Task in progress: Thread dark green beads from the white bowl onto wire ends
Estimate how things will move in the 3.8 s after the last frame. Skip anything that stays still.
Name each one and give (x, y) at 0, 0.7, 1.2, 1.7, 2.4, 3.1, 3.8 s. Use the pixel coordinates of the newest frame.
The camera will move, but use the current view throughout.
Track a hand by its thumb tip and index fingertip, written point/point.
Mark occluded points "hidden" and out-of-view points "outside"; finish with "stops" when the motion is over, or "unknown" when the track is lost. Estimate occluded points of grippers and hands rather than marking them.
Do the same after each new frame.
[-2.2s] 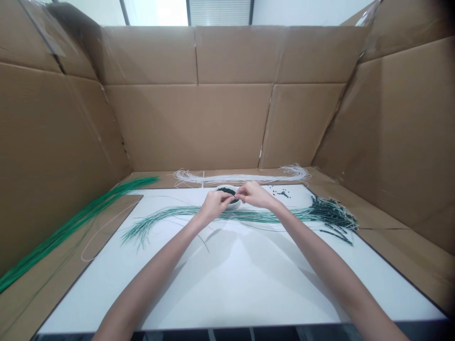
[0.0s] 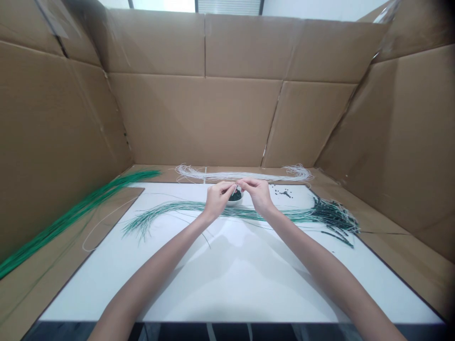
left hand: (236, 186)/(241, 187) (237, 186)/(241, 188) (238, 186)/(240, 186) (238, 191)/(242, 195) (240, 187)/(243, 187) (238, 184)/(240, 182) (226, 185)/(226, 190)
right hand: (238, 182)/(238, 187) (238, 181)/(239, 187) (242, 182)/(238, 183) (243, 187)/(238, 188) (244, 186)/(241, 188) (239, 190)/(237, 193) (245, 189)/(247, 167)

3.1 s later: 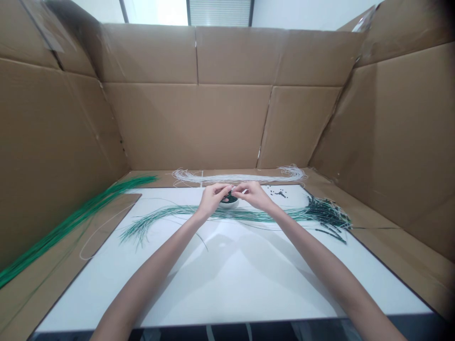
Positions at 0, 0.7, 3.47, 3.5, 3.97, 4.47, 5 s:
left hand: (232, 187)/(234, 184) (221, 188)/(221, 193) (163, 199)/(155, 201) (166, 199)/(157, 198) (303, 237)/(295, 214) (300, 218)/(300, 214) (303, 214)/(301, 211)
right hand: (233, 192)/(231, 195) (239, 191)/(240, 170) (324, 212)/(318, 206) (321, 212)/(315, 206) (309, 211)/(306, 212) unknown

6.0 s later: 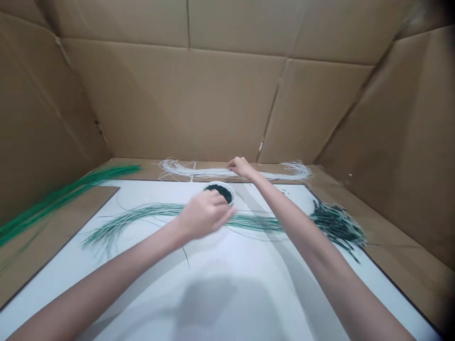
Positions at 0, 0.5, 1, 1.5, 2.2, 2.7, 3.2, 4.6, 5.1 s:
green and white wire pair: hidden hidden hidden hidden (156, 154) (160, 169) (180, 173) (221, 132) (210, 117)
left hand: (233, 210)/(228, 215) (128, 173)/(131, 171) (130, 174)/(129, 175) unknown
right hand: (222, 169)/(220, 169) (180, 175)/(182, 170) (183, 176)/(183, 174) (177, 173)/(180, 171) (170, 159)/(168, 161) (169, 170)/(167, 171) (192, 185)/(188, 185) (255, 108)/(251, 116) unknown

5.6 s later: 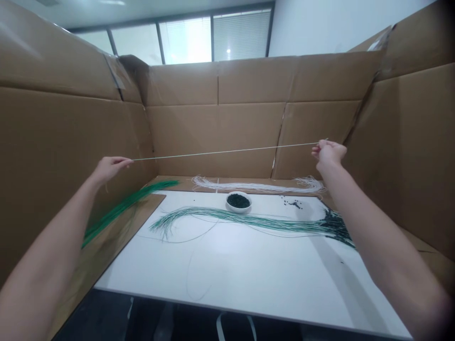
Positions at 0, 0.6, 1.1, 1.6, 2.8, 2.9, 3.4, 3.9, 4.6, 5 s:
green and white wire pair: (224, 151) (238, 170) (294, 313) (353, 278) (201, 229) (197, 230) (176, 209) (186, 214) (227, 222) (232, 223)
left hand: (129, 163)/(129, 161) (124, 188)/(123, 189) (142, 307)/(154, 310) (202, 242)/(203, 240) (146, 239)/(152, 237) (146, 241)/(154, 238) (112, 196)/(109, 195) (137, 198)/(132, 198) (195, 197)/(193, 194) (240, 194)/(239, 191)
right hand: (320, 141)/(320, 142) (347, 159)/(350, 154) unknown

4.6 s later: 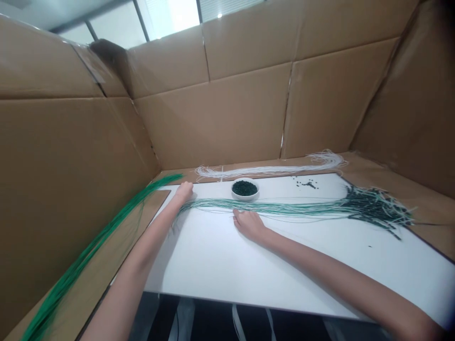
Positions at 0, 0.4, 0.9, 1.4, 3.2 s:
green and white wire pair: (233, 212) (238, 213) (235, 225) (248, 248) (151, 176)
left hand: (198, 190)/(196, 187) (245, 182)/(244, 178) (232, 179)/(234, 180) (220, 204)/(226, 202) unknown
right hand: (237, 218)/(237, 217) (240, 216)/(238, 216) (238, 224)/(238, 233) (217, 203)/(223, 211) (251, 173)/(247, 179)

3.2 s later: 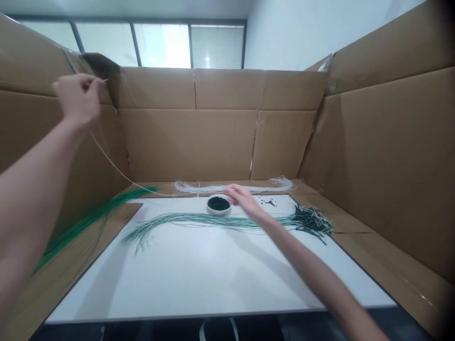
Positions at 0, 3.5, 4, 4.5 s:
green and white wire pair: (135, 184) hidden hidden (193, 246)

